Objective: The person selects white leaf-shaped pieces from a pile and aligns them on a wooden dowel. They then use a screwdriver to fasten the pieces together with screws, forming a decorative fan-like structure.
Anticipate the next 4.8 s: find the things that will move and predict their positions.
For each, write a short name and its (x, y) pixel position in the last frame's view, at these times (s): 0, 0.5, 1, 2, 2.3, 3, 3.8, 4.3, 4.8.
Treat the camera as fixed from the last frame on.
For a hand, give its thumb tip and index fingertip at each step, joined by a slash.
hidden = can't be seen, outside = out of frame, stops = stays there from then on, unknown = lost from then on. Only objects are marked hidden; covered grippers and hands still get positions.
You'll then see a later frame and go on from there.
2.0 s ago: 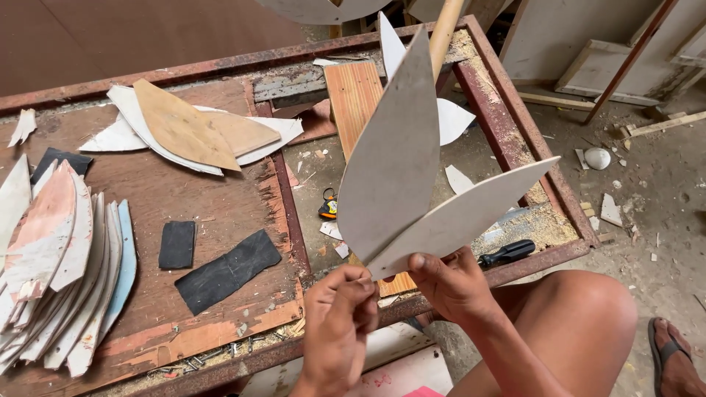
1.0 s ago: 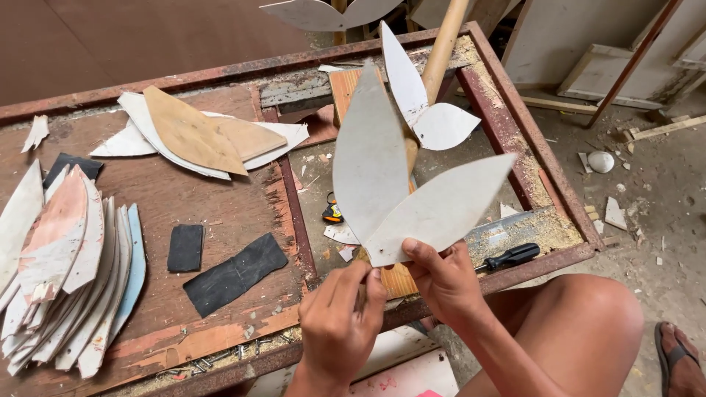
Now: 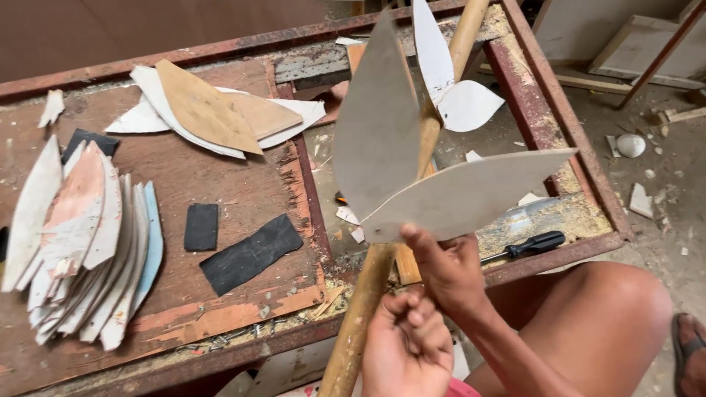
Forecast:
white leaf-shaped piece: (466, 198) (455, 200) (443, 207) (549, 199) (587, 199) (471, 242) (369, 301) (362, 303) (350, 308)
white leaf-shaped piece: (377, 124) (380, 157) (374, 186) (583, 117) (625, 109) (382, 250) (287, 350) hidden hidden
wooden dowel with two white leaves: (425, 154) (425, 154) (425, 154) (405, 187) (406, 187) (405, 174) (408, 170) (405, 169) (408, 164)
left hand: (411, 299)/(408, 308) (385, 280)/(384, 282) (372, 224)/(371, 240) (381, 253)/(372, 223) (379, 259)/(389, 223) (377, 263)/(386, 243) (356, 344)/(368, 303) (386, 237)/(384, 214) (381, 232)/(388, 203)
right hand: (405, 230)/(415, 243) (418, 232)/(413, 241) (426, 239)/(420, 232) (521, 232)/(508, 225) (561, 217)/(545, 203) (461, 295)/(438, 256) (382, 359)/(354, 330) (376, 364)/(355, 344) (371, 361)/(352, 353)

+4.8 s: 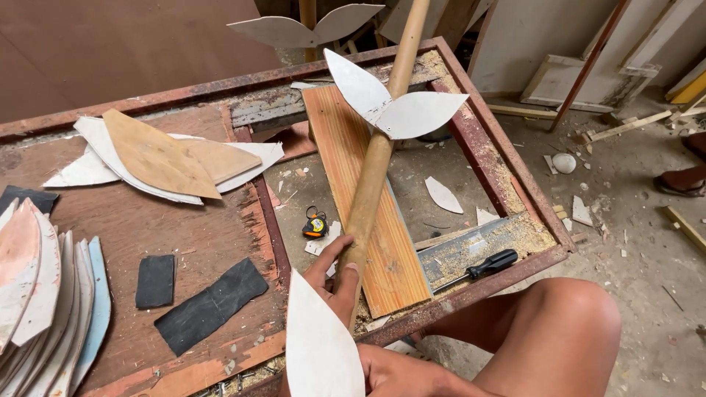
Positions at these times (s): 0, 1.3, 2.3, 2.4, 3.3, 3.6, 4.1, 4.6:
white leaf-shaped piece: (322, 347) (314, 359) (407, 251) (424, 228) (399, 243) (400, 236) (411, 235) (476, 207)
white leaf-shaped piece: hidden hidden (315, 231) (360, 182) (329, 211) (328, 206) (335, 203) (364, 314)
wooden dowel with two white leaves: (367, 196) (369, 199) (370, 198) (387, 147) (369, 203) (368, 225) stops
left hand: (348, 265)/(352, 235) (348, 262)/(314, 233) (341, 259)/(319, 232) (335, 259)/(323, 233) (330, 256)/(328, 271) (338, 253)/(334, 260) (344, 248)/(343, 245) (326, 357)/(332, 352)
right hand: outside/(328, 395) outside (379, 302)/(376, 293) (392, 256)/(391, 267) (375, 262)/(370, 267) (378, 254)/(374, 261) (390, 250)/(387, 251) (455, 220)/(458, 214)

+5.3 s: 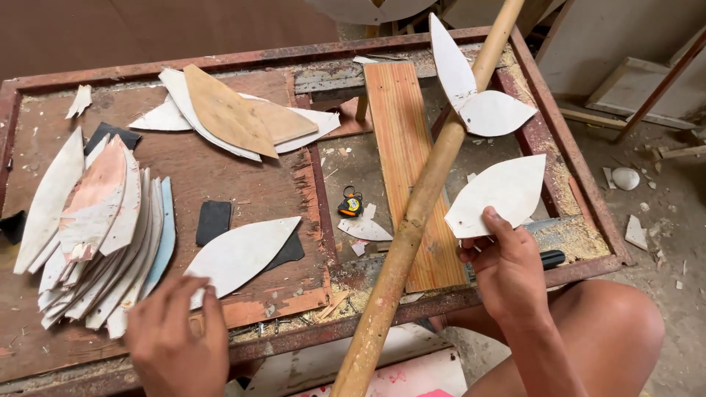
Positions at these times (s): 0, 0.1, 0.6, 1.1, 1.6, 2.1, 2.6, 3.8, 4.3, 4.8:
white leaf-shaped piece: (496, 196) (491, 198) (482, 199) (459, 207) (436, 220) (443, 221) (435, 224) (373, 196) (376, 190) (379, 192)
small metal screw: hidden hidden hidden (347, 299) (384, 287) (385, 288) (384, 285) hidden hidden hidden
left hand: (214, 291)/(202, 279) (255, 321)/(257, 301) (261, 334)/(275, 323) (346, 308)/(348, 295) (382, 294)/(381, 280) (384, 291)/(384, 278) (382, 288)/(386, 276) (364, 272)/(358, 254) (369, 280)/(366, 264) (366, 277)/(361, 263)
right hand: (486, 212)/(483, 222) (481, 214)/(478, 222) (473, 218)/(475, 226) (435, 240)/(427, 239) (410, 261)/(406, 276) (412, 265)/(408, 281) (407, 266)/(402, 280) (370, 270)/(372, 266) (381, 259)/(394, 285) (371, 271)/(375, 269)

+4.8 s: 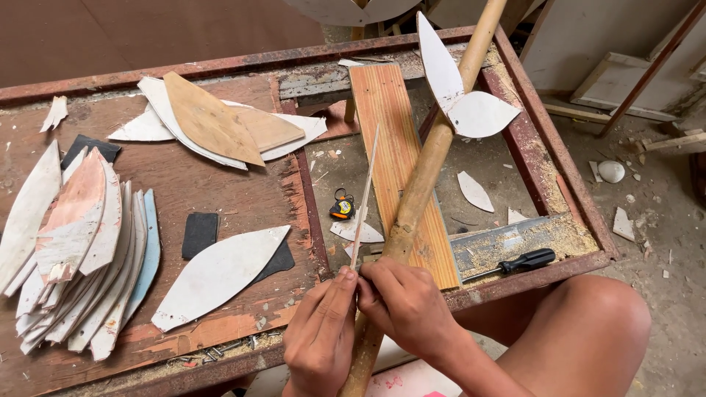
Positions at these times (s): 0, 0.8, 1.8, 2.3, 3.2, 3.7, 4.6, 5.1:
white leaf-shaped piece: (365, 201) (387, 216) (384, 231) (392, 237) (379, 240) (370, 240) (366, 244) (336, 236)
white leaf-shaped piece: (219, 277) (219, 277) (219, 277) (219, 277) (219, 277) (219, 277) (221, 250) (304, 249)
left hand: (355, 290)/(349, 276) (365, 303)/(361, 291) (379, 313)/(363, 307) (369, 314)/(353, 324) (365, 328)/(355, 336) (373, 315)/(361, 344) (228, 278)/(216, 275) (303, 252)/(309, 245)
right hand: (360, 282)/(365, 279) (372, 270)/(386, 301) (372, 294)/(390, 314) (366, 300)/(387, 316) (377, 302)/(387, 308) (378, 304)/(390, 328) (373, 313)/(371, 324) (346, 307)/(361, 323)

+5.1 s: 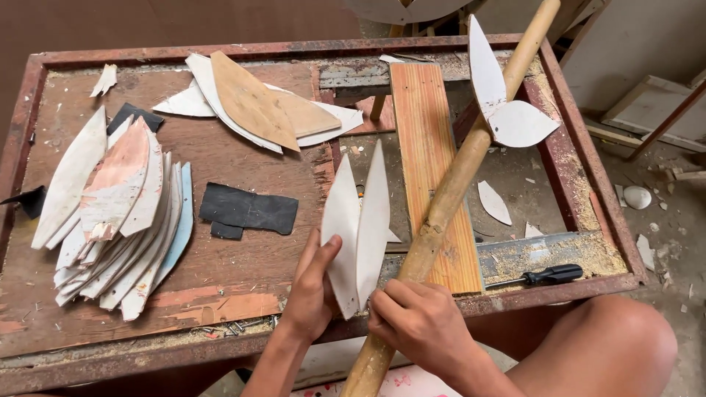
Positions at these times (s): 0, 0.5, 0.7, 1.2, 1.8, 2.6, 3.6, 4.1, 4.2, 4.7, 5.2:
white leaf-shaped piece: (373, 226) (397, 241) (405, 238) (397, 241) (392, 232) (391, 230) (397, 234) (388, 223) (385, 223) (391, 222) (406, 228)
white leaf-shaped piece: (341, 235) (302, 228) (279, 231) (315, 239) (360, 288) (322, 248) (305, 254) (267, 259) (268, 258) (290, 237) (325, 220)
small metal screw: hidden hidden hidden hidden hidden hidden hidden (357, 279) (355, 280) (364, 276) (379, 280)
left hand: (339, 238)/(343, 233) (310, 242)/(291, 222) (287, 238)/(252, 220) (328, 281)/(292, 258) (358, 311)/(338, 303) (351, 285)/(338, 275) (351, 288)/(336, 288) (339, 282)/(328, 274) (337, 278)/(329, 278) (344, 276)/(342, 269) (354, 281)/(350, 270)
right hand: (377, 297)/(391, 314) (382, 291)/(393, 303) (384, 290)/(389, 292) (378, 296)/(386, 297) (381, 299)/(388, 302) (370, 281)/(375, 288) (367, 288)/(380, 295) (363, 290)/(363, 269) (364, 290)/(363, 268) (378, 290)/(374, 270) (425, 256)/(444, 211)

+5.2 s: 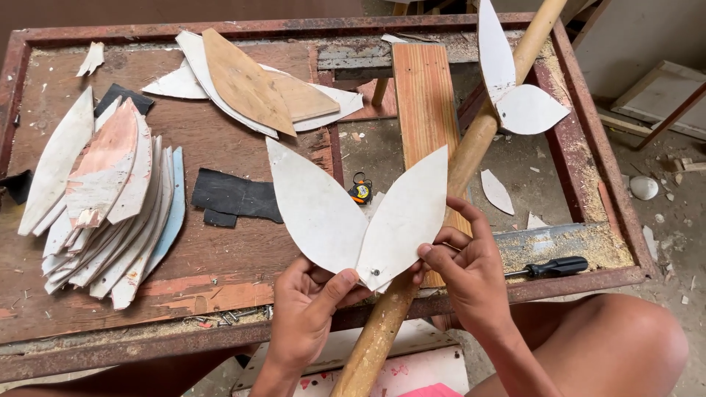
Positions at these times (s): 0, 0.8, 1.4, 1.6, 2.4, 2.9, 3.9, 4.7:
white leaf-shaped piece: (405, 218) (406, 220) (560, 266) (530, 282) (504, 250) (505, 252) (509, 256) (512, 251)
white leaf-shaped piece: (318, 210) (317, 209) (462, 238) (468, 237) (452, 205) (454, 206) stops
black-handled screwdriver: (549, 268) (549, 268) (572, 245) (577, 239) (572, 301) (566, 304) (561, 292) (547, 283)
small metal screw: (375, 272) (377, 284) (508, 321) (500, 311) (472, 277) (470, 279) (472, 272) (469, 270)
left hand: (349, 273)/(346, 261) (361, 281)/(347, 259) (497, 307)/(476, 274) (469, 304)/(459, 284) (453, 265)/(442, 259) (453, 266)/(443, 249) (460, 282)/(458, 252) (460, 281)/(457, 259)
right hand: (424, 248)/(445, 201) (421, 252)/(445, 201) (573, 276)/(563, 258) (587, 280)/(549, 253) (564, 307)/(561, 295) (556, 306)/(555, 299) (554, 295)/(554, 287) (546, 282)/(545, 284)

